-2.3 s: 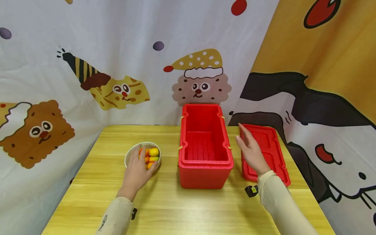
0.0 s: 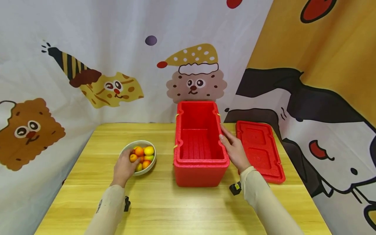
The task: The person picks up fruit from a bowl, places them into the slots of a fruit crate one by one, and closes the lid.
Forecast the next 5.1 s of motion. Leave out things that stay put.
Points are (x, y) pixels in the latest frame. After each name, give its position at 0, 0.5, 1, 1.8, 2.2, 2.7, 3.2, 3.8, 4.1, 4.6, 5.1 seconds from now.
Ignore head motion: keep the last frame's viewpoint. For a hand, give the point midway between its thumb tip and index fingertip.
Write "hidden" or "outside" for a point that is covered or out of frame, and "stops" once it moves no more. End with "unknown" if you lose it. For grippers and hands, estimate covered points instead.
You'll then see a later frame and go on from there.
small orange fruit: (133, 158) (130, 157) (130, 142) (159, 119) (180, 117) (185, 115) (189, 113) (194, 126) (192, 149) hidden hidden
left hand: (137, 154) (134, 154) (135, 139) (166, 118) (186, 117) (191, 115) (196, 114) (198, 114) (198, 114) (197, 114) (187, 115)

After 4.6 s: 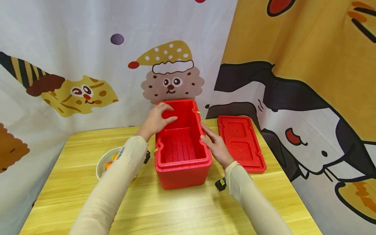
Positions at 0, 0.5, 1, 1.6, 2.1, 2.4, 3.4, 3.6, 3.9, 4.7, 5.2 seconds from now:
small yellow fruit: (118, 175) (118, 175) (118, 175) (118, 175) (118, 175) (118, 175) (118, 175) (118, 175) (119, 174) (121, 170) (115, 162)
left hand: (176, 114) (164, 116) (142, 123) (121, 138) (114, 154) (114, 160) (117, 171) (119, 172) (121, 174) (122, 170) (115, 163)

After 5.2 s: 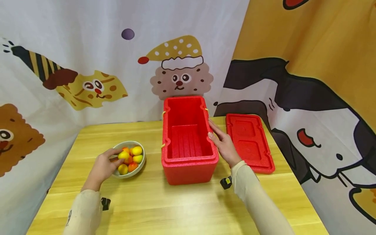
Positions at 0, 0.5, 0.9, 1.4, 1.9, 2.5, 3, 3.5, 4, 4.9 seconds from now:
small yellow fruit: (123, 156) (126, 143) (137, 128) (144, 119) (152, 112) (164, 106) (171, 106) (173, 106) (183, 133) (183, 133)
left hand: (123, 157) (126, 144) (137, 128) (145, 120) (152, 113) (165, 107) (171, 106) (174, 106) (172, 106) (158, 108)

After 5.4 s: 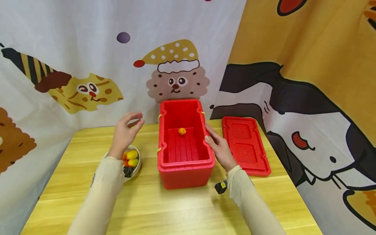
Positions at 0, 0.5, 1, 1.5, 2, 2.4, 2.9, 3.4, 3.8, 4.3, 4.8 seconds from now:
small orange fruit: (120, 156) (120, 156) (120, 156) (120, 156) (120, 157) (120, 157) (119, 156) (120, 146) (127, 136) (137, 126) (149, 111)
left hand: (143, 118) (123, 132) (120, 145) (120, 155) (120, 156) (121, 157) (120, 156) (120, 146) (126, 135) (138, 125) (150, 110)

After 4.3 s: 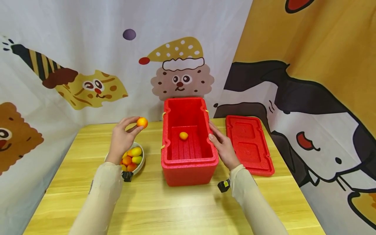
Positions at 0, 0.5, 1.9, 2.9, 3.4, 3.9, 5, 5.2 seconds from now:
small orange fruit: (142, 123) (154, 108) (178, 98) (177, 128) stops
left hand: (142, 122) (155, 108) (179, 98) (177, 100) (177, 101) (163, 105) (125, 143) (127, 148)

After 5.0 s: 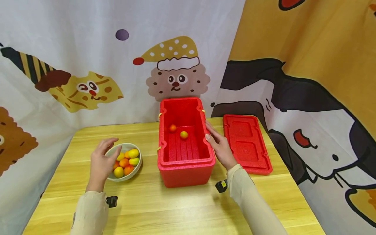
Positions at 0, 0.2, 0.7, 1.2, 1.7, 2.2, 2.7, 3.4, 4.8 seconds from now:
oval yellow fruit: (133, 153) (133, 153) (133, 153) (133, 153) (132, 154) (132, 154) (127, 146) (137, 127) (161, 110)
left hand: (120, 145) (123, 150) (131, 153) (135, 153) (135, 154) (135, 153) (130, 147) (139, 127) (164, 111)

